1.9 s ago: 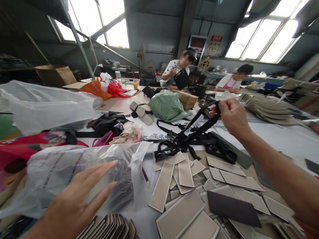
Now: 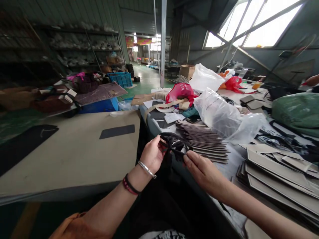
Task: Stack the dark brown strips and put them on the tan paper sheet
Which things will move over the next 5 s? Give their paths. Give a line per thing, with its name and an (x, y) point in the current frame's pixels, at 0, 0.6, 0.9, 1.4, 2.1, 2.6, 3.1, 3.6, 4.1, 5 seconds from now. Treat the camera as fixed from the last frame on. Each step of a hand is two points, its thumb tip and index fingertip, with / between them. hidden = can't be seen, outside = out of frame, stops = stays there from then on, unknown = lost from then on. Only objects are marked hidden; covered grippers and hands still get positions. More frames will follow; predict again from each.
black fabric strap: (174, 146) (169, 171) (156, 182) (178, 198) (172, 189) (170, 176) (182, 169) (193, 164) (186, 163) (192, 161)
left hand: (160, 135)/(163, 140) (155, 141)/(154, 146) (133, 155)/(133, 161) (180, 200)/(177, 203) (169, 181)/(174, 193) (165, 176)/(170, 183) (170, 180)/(169, 186) (176, 162)/(174, 170) (190, 169)/(184, 158) (183, 169)/(177, 170)
right hand: (183, 157)/(186, 167) (176, 197)/(179, 213) (181, 200)/(186, 211) (180, 181)/(185, 193) (179, 172)/(179, 177) (183, 165)/(189, 168) (198, 160)/(191, 157) (207, 146)/(206, 157) (197, 146)/(196, 149) (207, 140)/(202, 142)

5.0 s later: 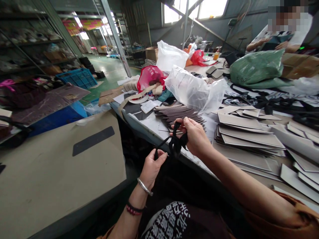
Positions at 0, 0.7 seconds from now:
black fabric strap: (174, 141) (166, 148)
right hand: (183, 117)/(178, 120) (176, 126)/(169, 128)

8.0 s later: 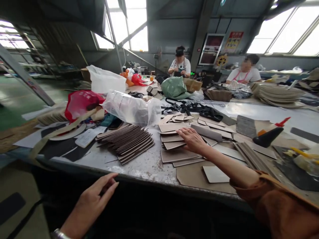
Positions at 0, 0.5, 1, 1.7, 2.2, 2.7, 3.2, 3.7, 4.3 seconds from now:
stack of dark brown strips with tan faces: (175, 137) (172, 137) (172, 132) (176, 133) (179, 134) (177, 135) (176, 144) (176, 149) (166, 151)
left hand: (115, 186)/(116, 177) (160, 144)/(157, 141) (164, 129)/(160, 132) (178, 140)/(174, 121) (180, 143)/(174, 124) (174, 137)/(174, 127) (174, 150)/(170, 139) (171, 159)/(167, 141) (161, 161)/(155, 142)
right hand: (182, 147)/(177, 131) (181, 144)/(174, 131) (182, 134)/(176, 129) (181, 136)/(174, 124) (191, 139)/(184, 125) (185, 137)/(179, 125) (187, 147)/(175, 135) (189, 127)/(183, 127) (174, 143)/(173, 139)

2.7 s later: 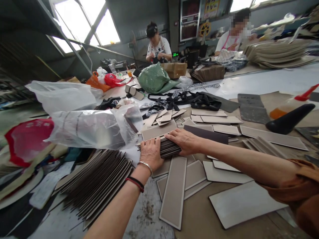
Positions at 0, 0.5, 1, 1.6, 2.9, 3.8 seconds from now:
stack of dark brown strips with tan faces: (166, 147) (163, 173) (167, 174) (153, 184) (147, 180) (128, 193)
tan-faced strip with pale border: (174, 191) (174, 191) (174, 191) (174, 191) (174, 191) (163, 162)
tan-faced strip with pale border: (193, 177) (193, 177) (193, 177) (193, 177) (193, 177) (163, 166)
left hand: (161, 156)/(159, 140) (158, 195)/(151, 170) (160, 202)/(151, 169) (145, 212)/(133, 178) (142, 206)/(130, 180) (131, 212)/(110, 194)
right hand: (176, 152)/(164, 137) (178, 183)/(157, 163) (175, 146)/(170, 139) (159, 176)/(159, 163) (175, 181)/(171, 162) (174, 163)/(169, 159)

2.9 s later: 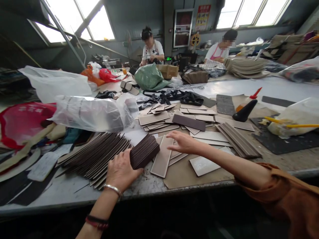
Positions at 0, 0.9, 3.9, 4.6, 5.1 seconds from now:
stack of dark brown strips with tan faces: (144, 151) (128, 161) (152, 153) (147, 158) (147, 158)
tan-faced strip with pale border: (162, 157) (157, 138) (140, 142) (153, 141) (153, 141)
tan-faced strip with pale border: (175, 154) (157, 142) (126, 145) stops
thin tan strip: hidden hidden (245, 140) (261, 137) (215, 163)
left hand: (141, 166)/(131, 150) (133, 169)/(114, 160) (159, 160)/(159, 143) (194, 171)/(192, 153) (191, 176)/(188, 153)
right hand: (167, 148)/(163, 136) (166, 138)/(162, 136) (242, 138)/(249, 143) (264, 136)/(260, 138) (226, 172)/(217, 159)

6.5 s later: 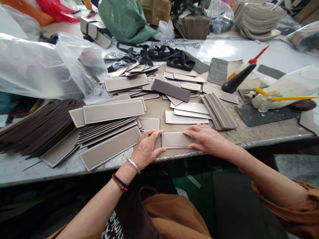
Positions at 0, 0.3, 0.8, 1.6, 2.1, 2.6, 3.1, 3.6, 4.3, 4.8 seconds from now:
left hand: (164, 148)/(162, 131) (164, 148)/(165, 134) (164, 148)/(169, 141) (164, 148)/(169, 142) (164, 149)/(169, 141) (163, 149)/(169, 142) (184, 158)/(182, 141) (192, 165)/(191, 142) (181, 158)/(180, 140) (191, 158)/(182, 136)
right hand: (190, 144)/(184, 135) (190, 144)/(184, 135) (190, 145)/(184, 134) (189, 145)/(184, 135) (203, 138)/(198, 127) (208, 138)/(211, 139) (206, 138)/(211, 139) (203, 140)/(205, 130) (210, 134)/(211, 130) (188, 146)/(189, 127)

